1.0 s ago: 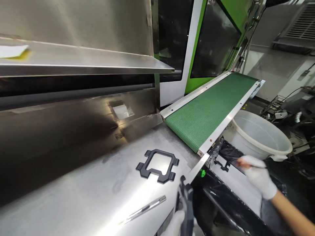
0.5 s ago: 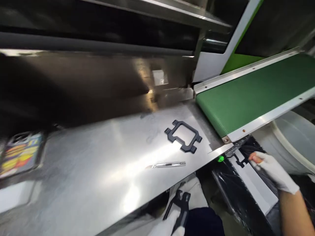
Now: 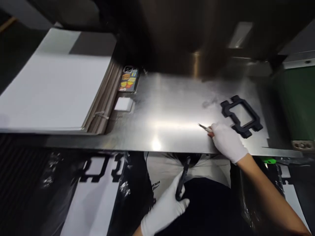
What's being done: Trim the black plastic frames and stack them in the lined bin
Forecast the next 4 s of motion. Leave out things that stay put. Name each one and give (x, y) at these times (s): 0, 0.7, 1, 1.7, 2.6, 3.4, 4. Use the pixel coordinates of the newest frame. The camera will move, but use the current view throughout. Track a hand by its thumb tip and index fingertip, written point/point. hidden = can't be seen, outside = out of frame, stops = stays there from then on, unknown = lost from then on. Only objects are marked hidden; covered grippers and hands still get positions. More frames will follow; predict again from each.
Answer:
black plastic frame: (183, 178) (180, 175) (182, 175) (181, 174) (161, 179) (171, 190) (171, 190)
silver craft knife: (209, 130) (184, 189) (188, 185) (186, 182) (182, 173) (187, 200) (189, 198)
left hand: (186, 202)/(187, 174) (185, 191)/(185, 179) (187, 187)/(187, 180) (185, 186)/(186, 186) (160, 183)/(167, 189) (184, 201)/(180, 202) (186, 198)/(180, 205)
right hand: (213, 132)/(214, 133) (182, 190)/(188, 196) (185, 186)/(188, 194) (184, 183)/(187, 192) (175, 176)/(179, 177) (187, 201)/(195, 208) (187, 200)/(193, 204)

